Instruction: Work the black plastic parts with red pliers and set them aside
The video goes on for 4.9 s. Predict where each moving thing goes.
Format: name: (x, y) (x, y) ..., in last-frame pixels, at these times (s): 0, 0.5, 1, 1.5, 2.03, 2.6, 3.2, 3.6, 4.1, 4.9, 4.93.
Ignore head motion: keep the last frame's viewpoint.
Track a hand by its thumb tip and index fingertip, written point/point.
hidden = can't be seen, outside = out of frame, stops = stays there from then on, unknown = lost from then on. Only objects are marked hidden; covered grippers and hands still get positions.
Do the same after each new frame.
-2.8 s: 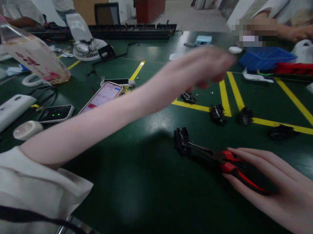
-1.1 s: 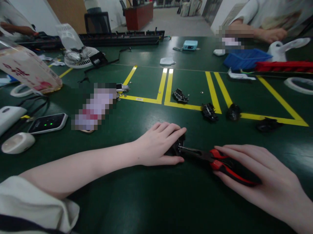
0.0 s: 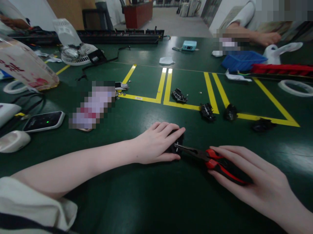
red and black needle-nose pliers: (211, 159) (211, 160) (223, 154) (219, 164) (195, 132) (195, 129) (194, 130) stops
black plastic part: (175, 145) (175, 144) (173, 147) (174, 150) (167, 139) (169, 138) (167, 135) stops
left hand: (180, 157)/(185, 129) (179, 156)/(184, 129) (182, 170)/(184, 129) (179, 162)/(180, 143) (175, 149)/(165, 137) (177, 150)/(169, 137) (176, 146)/(170, 131) (177, 147)/(171, 131) (177, 148)/(170, 135) (176, 146)/(173, 128) (176, 145)/(174, 128)
right hand: (214, 170)/(210, 149) (214, 170)/(210, 151) (220, 164)/(223, 143) (219, 162)/(217, 150) (195, 126)/(191, 124) (191, 127)/(191, 126) (190, 129)/(191, 127) (191, 129)/(192, 128) (192, 128)/(193, 128) (192, 131)/(192, 131) (192, 131)/(192, 131)

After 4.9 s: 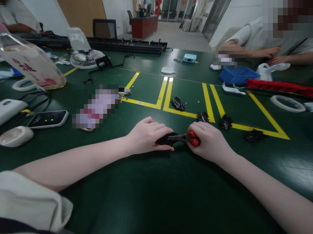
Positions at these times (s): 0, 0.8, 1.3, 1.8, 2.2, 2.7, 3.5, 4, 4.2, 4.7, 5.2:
red and black needle-nose pliers: (190, 138) (190, 139) (190, 140) (190, 138) (191, 139) (188, 142) stops
black plastic part: (166, 140) (166, 141) (166, 142) (166, 139) (166, 140) (165, 143) (165, 147) stops
left hand: (174, 150)/(172, 133) (174, 152)/(172, 135) (172, 153)/(171, 136) (172, 149)/(178, 133) (171, 148)/(179, 136) (174, 158)/(174, 133) (173, 156)/(172, 142) (174, 162)/(170, 144) (174, 160)/(170, 142) (175, 161)/(167, 143) (175, 157)/(170, 141)

